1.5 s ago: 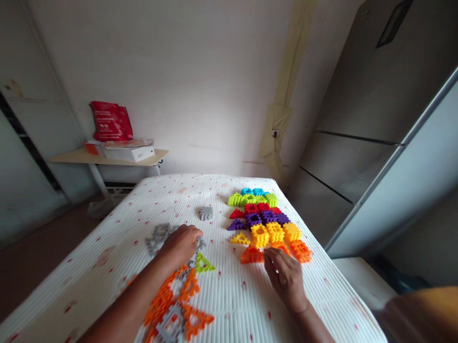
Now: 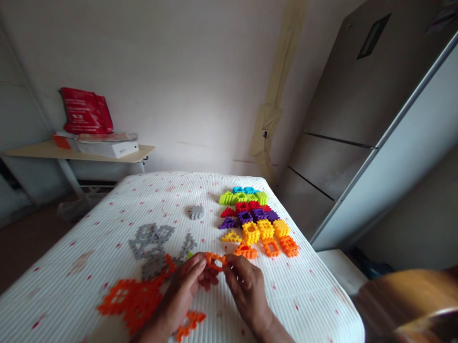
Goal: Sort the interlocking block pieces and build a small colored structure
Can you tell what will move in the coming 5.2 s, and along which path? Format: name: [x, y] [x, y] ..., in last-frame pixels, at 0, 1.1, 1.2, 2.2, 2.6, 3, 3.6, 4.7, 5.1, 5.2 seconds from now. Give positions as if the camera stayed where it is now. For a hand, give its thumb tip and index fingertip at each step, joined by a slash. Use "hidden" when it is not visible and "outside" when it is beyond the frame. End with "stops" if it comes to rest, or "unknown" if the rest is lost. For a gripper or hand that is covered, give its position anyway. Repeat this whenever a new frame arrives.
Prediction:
orange square frame piece: [216, 262] [218, 274] [219, 272] [272, 249] [271, 249] [269, 245] stops
orange triangle piece: [169, 264] [169, 264] [169, 264] [169, 264] [169, 264] [169, 264] [166, 269] [168, 250] [206, 255] [215, 256]
left hand: [206, 262]/[212, 268] [213, 267]/[210, 280] [213, 268]/[210, 282] [209, 263]/[213, 275] [208, 264]/[212, 276] [205, 262]/[210, 272] [159, 268]/[172, 261] [163, 251]/[167, 247] [200, 247]/[200, 241] [211, 248]/[211, 242]
right hand: [227, 269]/[223, 265] [209, 290]/[223, 258] [211, 289]/[223, 257] [275, 252]/[274, 245] [274, 252]/[274, 245] [274, 249]/[272, 246] [271, 257]/[269, 256] [271, 256]/[267, 256] [238, 266]/[233, 254] [234, 266]/[229, 257]

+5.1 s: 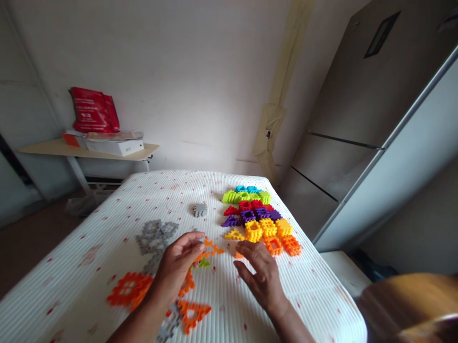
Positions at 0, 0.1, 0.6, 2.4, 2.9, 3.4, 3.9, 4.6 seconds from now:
orange triangle piece: [210, 250] [220, 251] [247, 249] hidden hidden hidden hidden hidden
orange triangle piece: [188, 283] [188, 283] [188, 283] [189, 283] [188, 281] [219, 260] [244, 246] [249, 249]
left hand: [204, 243]/[204, 237] [215, 244]/[214, 238] [235, 251]/[243, 245] [179, 282]/[190, 285] [176, 283]/[189, 282] [212, 259]/[207, 259] [237, 252]/[240, 243] [235, 251]/[243, 243]
right hand: [241, 262]/[237, 251] [237, 261]/[232, 253] [259, 249]/[254, 248] [262, 254]/[257, 251] [264, 254]/[257, 251] [255, 262]/[250, 253] [258, 253]/[254, 249] [259, 249]/[254, 246]

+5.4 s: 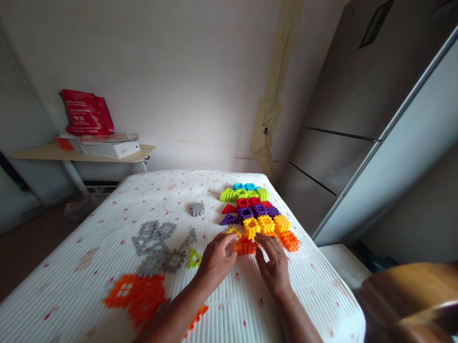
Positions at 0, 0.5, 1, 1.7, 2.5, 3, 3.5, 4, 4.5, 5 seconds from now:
orange window square piece: [147, 295] [144, 302] [154, 288] [210, 249] [215, 268] [216, 263] [292, 239] stops
left hand: [229, 253]/[237, 237] [137, 306]/[157, 304] [145, 292]/[159, 285] [207, 252]/[203, 251] [210, 262]/[210, 258] [213, 265]/[207, 269] [198, 253]/[202, 252] [198, 256]/[202, 256] [198, 257]/[203, 258] [190, 257]/[194, 263]
right hand: [260, 248]/[253, 240] [262, 250]/[257, 244] [262, 250]/[256, 245] [226, 270]/[228, 251] [228, 279]/[219, 263] [216, 282]/[221, 260] [290, 241]/[293, 234] [295, 245]/[296, 242] [294, 245]/[297, 242] [294, 241]/[299, 235]

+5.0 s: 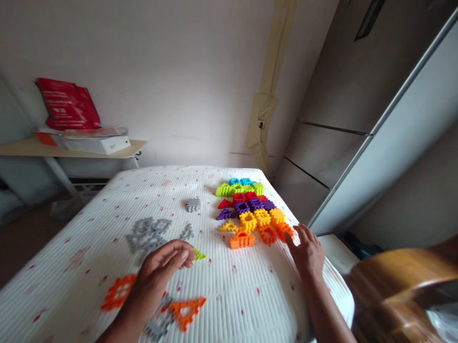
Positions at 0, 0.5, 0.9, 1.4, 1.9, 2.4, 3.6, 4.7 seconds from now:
orange window square piece: [149, 282] [149, 282] [150, 282] [155, 263] [190, 252] [193, 256] [288, 233] [283, 231]
orange window square piece: [119, 293] [125, 291] [129, 290] [134, 289] [175, 278] [176, 285] [170, 280] [169, 278]
left hand: [186, 253]/[190, 258] [119, 312]/[150, 288] [135, 294]/[153, 283] [145, 259]/[151, 255] [185, 244]/[187, 244] [188, 247]/[191, 247] [176, 246]/[177, 247] [169, 244]/[176, 247]
right hand: [289, 234]/[293, 228] [290, 234]/[291, 230] [291, 235]/[290, 231] [286, 236]/[285, 231] [216, 266]/[211, 254] [201, 268]/[198, 249] [291, 236]/[290, 230] [212, 270]/[205, 256]

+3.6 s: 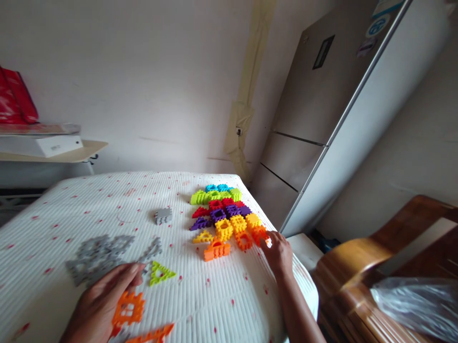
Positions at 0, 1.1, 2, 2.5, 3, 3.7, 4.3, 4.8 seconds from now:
orange window square piece: [128, 310] [124, 309] [149, 289] [148, 281] [180, 260] [262, 235] stops
left hand: [138, 266]/[140, 268] [128, 265]/[138, 268] [148, 277]/[152, 271] [143, 275]/[143, 271] [129, 272]/[138, 266] [128, 274]/[133, 271] [128, 273]/[133, 279] outside
right hand: [265, 240]/[265, 234] [181, 289]/[173, 274] [160, 283]/[157, 266] [140, 304]/[151, 267] [186, 280]/[192, 253] [264, 239]/[267, 231] [265, 237]/[269, 230] [266, 237]/[268, 231]

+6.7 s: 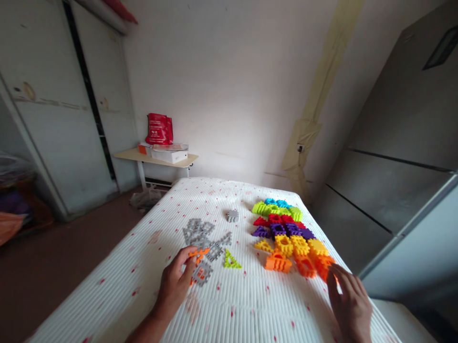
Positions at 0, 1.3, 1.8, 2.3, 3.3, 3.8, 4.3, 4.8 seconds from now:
orange triangle piece: [199, 254] [202, 274] [279, 249] [277, 259] stops
lime green triangle piece: [230, 260] [230, 260] [230, 260] [230, 260] [230, 260] [226, 268] [222, 273] [221, 262]
left hand: [194, 258]/[196, 251] [204, 268]/[202, 248] [197, 262]/[193, 243] [196, 261]/[193, 244] [195, 259]/[193, 244] [196, 260]/[193, 245] [194, 260]/[193, 245] [201, 267]/[204, 262]
right hand: [329, 276]/[327, 270] [208, 277]/[208, 279] [284, 252]/[279, 246] [286, 257]/[280, 252] [240, 267]/[235, 266] [229, 272]/[229, 272] [226, 274]/[228, 270] [224, 259]/[226, 269]

